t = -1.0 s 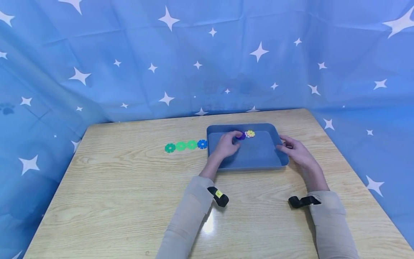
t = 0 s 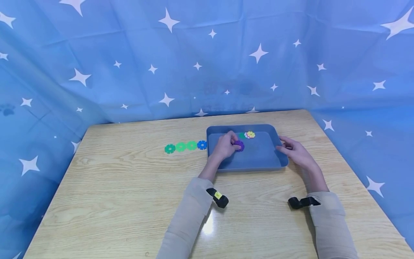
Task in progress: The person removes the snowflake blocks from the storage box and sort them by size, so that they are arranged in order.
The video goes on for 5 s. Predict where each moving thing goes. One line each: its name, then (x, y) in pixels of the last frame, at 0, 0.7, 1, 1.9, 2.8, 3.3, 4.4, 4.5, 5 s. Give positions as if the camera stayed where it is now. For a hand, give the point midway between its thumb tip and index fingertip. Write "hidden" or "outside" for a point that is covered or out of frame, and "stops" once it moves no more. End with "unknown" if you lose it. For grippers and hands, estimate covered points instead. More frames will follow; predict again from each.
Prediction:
purple snowflake block: (239, 145) (230, 141) (221, 139) (175, 140) (157, 149) stops
left hand: (244, 144) (234, 139) (225, 137) (179, 137) (159, 146) (160, 148) (168, 142) (175, 140) (199, 137)

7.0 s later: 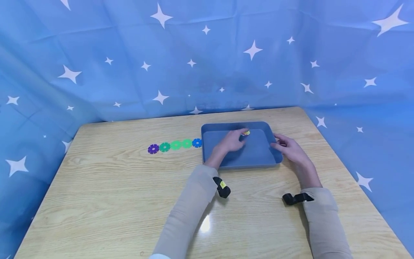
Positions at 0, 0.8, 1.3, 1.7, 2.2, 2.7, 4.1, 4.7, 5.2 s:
yellow snowflake block: (246, 132) (240, 141) (236, 136) (232, 135) (216, 133) (190, 137) (141, 150) stops
left hand: (253, 135) (249, 141) (245, 136) (239, 132) (221, 130) (193, 135) (143, 148) stops

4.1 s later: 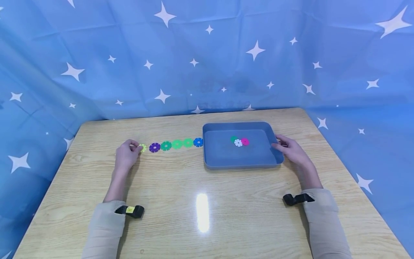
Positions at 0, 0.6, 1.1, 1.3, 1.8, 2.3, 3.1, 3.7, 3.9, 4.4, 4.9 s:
left hand: (144, 147) (146, 147) (146, 146) (147, 145) (168, 140) (196, 138) (233, 138) (248, 140) (247, 141) (245, 146) (244, 142)

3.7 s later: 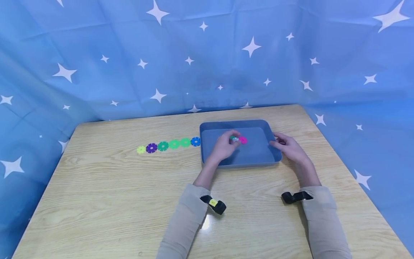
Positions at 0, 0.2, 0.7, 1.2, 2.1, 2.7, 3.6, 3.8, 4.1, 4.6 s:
white snowflake block: (236, 140) (236, 141) (237, 147) (236, 140) (215, 138) (186, 137) (135, 143) (130, 147) stops
left hand: (246, 138) (245, 140) (242, 144) (242, 140) (220, 138) (190, 136) (140, 141) (134, 145) (133, 148) (133, 149)

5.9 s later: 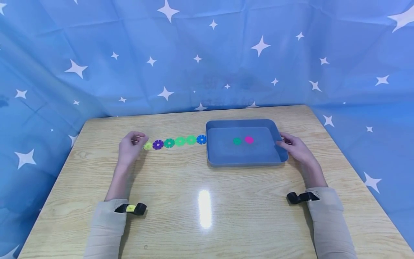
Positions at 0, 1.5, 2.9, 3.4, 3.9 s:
left hand: (150, 137) (220, 135) (243, 141) (243, 140) (243, 135)

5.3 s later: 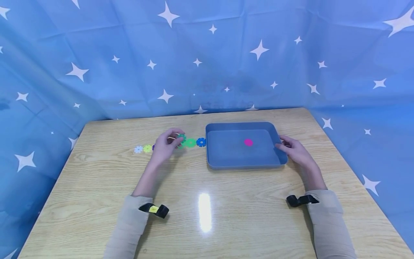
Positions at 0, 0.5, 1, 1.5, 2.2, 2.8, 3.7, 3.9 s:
small green snowflake block: (182, 137) (155, 139) (134, 142) (128, 148) (130, 150) stops
left hand: (188, 136) (162, 138) (141, 141) (133, 146) (134, 148) (139, 141) (186, 139) (197, 139)

